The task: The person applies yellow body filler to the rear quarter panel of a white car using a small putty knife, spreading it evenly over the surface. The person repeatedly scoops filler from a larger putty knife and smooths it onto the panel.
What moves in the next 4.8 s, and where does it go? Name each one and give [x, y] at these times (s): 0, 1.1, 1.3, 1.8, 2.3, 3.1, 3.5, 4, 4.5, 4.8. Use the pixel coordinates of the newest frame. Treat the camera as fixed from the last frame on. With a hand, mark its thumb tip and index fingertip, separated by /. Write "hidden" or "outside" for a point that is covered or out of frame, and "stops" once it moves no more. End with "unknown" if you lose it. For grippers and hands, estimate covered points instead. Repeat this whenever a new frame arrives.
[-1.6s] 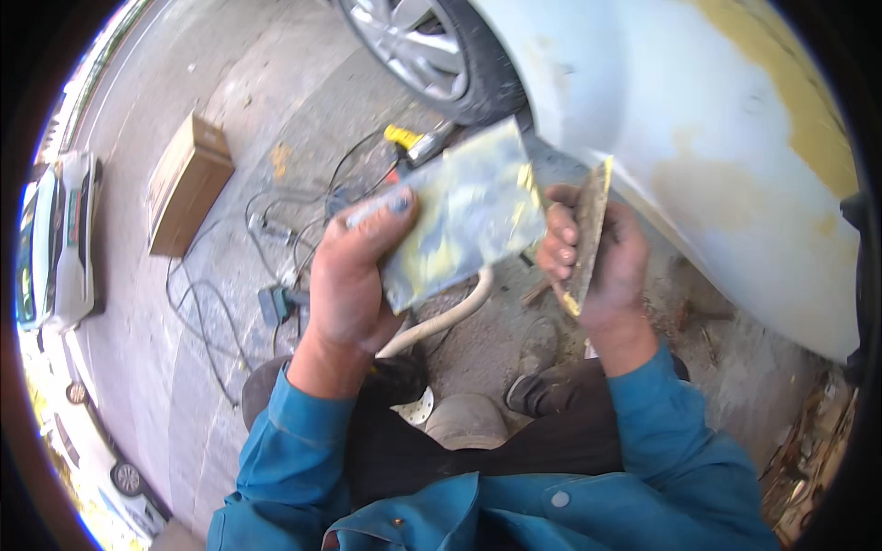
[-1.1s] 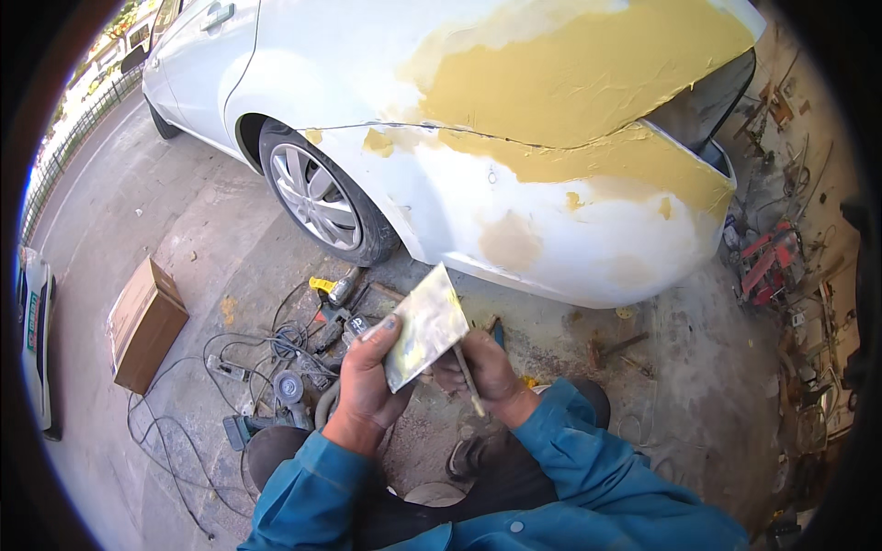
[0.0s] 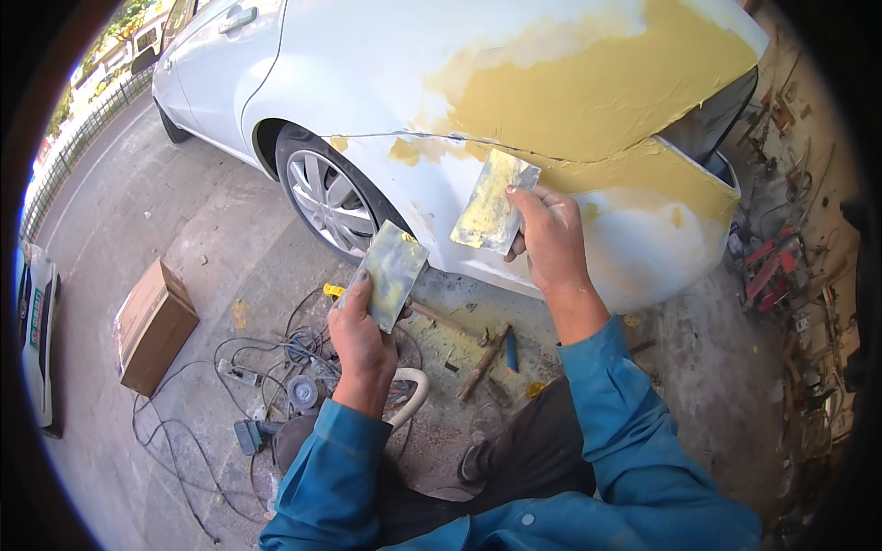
small yellow-smeared metal putty knife: [495, 201] [529, 188] [544, 193] [584, 200] [608, 207] [623, 189] [625, 187] [619, 186] [593, 193] [583, 193]
right hand: [512, 191]/[501, 208] [554, 177]/[538, 188] [571, 182]/[552, 188] [612, 188]/[590, 190] [632, 194]/[613, 200] [637, 190]/[630, 211] [640, 186]/[636, 210] [629, 181]/[621, 207] [603, 191]/[591, 204] [590, 194]/[576, 203]

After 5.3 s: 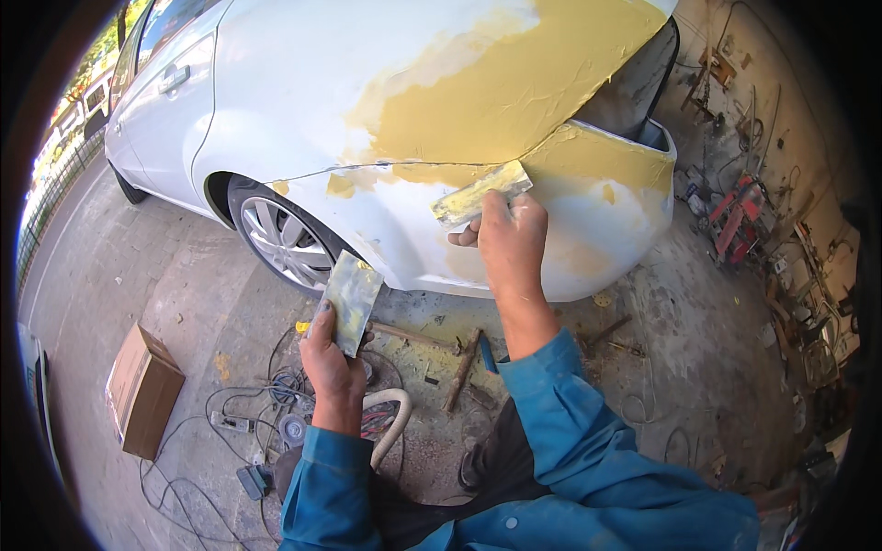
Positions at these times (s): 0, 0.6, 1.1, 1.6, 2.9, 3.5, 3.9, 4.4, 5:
large gray-green metal putty knife: [351, 300] [348, 299] [349, 300] [361, 298] [371, 293] [400, 296] [346, 297] [355, 300] [353, 304]
small yellow-smeared metal putty knife: [482, 196] [446, 188] [407, 207] [424, 260] [443, 302] [437, 310] [443, 222] [413, 185] [424, 185]
left hand: [323, 307]/[340, 295] [322, 307]/[339, 295] [322, 305]/[338, 295] [328, 304]/[346, 291] [343, 307]/[369, 303] [397, 323]/[399, 311] [334, 299]/[348, 304] stops
right hand: [489, 196]/[474, 204] [456, 191]/[440, 202] [420, 201]/[410, 217] [436, 264]/[430, 238] [456, 289]/[451, 287] [445, 301]/[441, 298] [450, 235]/[440, 213] [402, 206]/[382, 181] [405, 209]/[391, 181]

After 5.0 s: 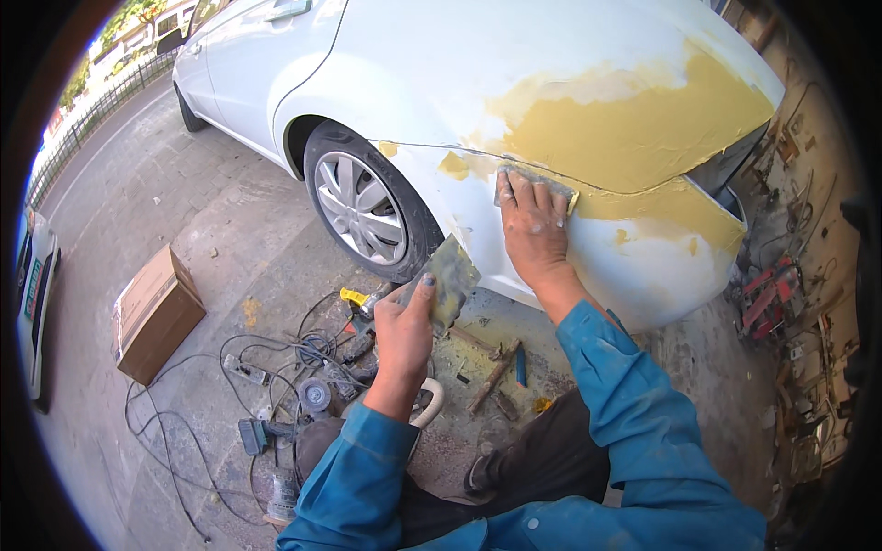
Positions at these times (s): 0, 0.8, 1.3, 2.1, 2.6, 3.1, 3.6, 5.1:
large gray-green metal putty knife: [444, 284] [441, 279] [435, 280] [436, 281] [420, 271] [418, 263] [450, 271] [438, 281]
small yellow-smeared metal putty knife: [536, 190] [505, 177] [506, 182] [501, 175] [492, 205] [486, 280] [497, 294] [485, 318]
left hand: [428, 276]/[439, 285] [422, 273]/[438, 286] [416, 276]/[432, 287] [415, 277]/[430, 287] [395, 270]/[413, 269] [387, 267]/[407, 256] [433, 280]/[438, 280] [412, 280]/[429, 272]
right hand: [512, 207]/[505, 177] [480, 192]/[472, 165] [484, 203]/[471, 175] [475, 194]/[464, 167] [490, 216]/[480, 190] [491, 273]/[488, 266] [515, 284]/[503, 278] [495, 314]/[491, 295]

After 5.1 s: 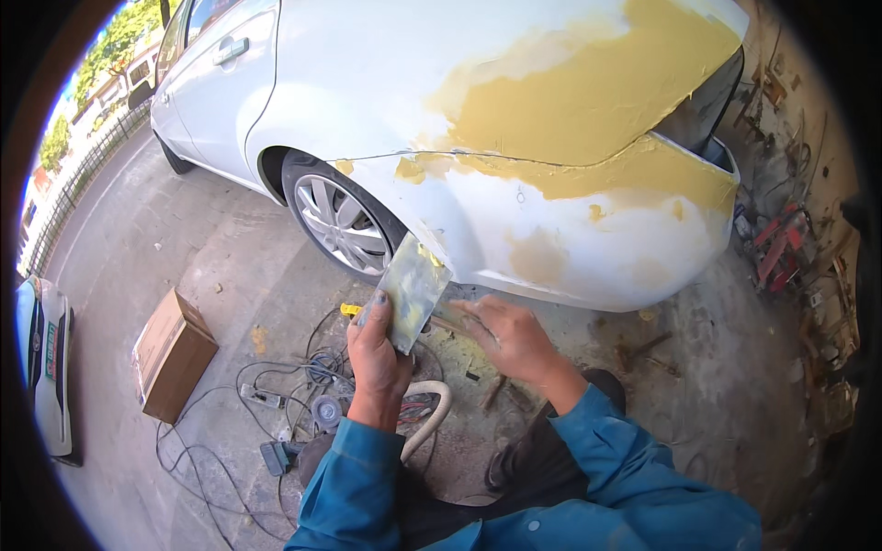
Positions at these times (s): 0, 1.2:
large gray-green metal putty knife: [411, 291] [455, 307]
small yellow-smeared metal putty knife: [463, 321] [513, 311]
left hand: [383, 294]/[401, 282] [435, 318]/[445, 328]
right hand: [473, 316]/[467, 296] [529, 292]/[515, 297]

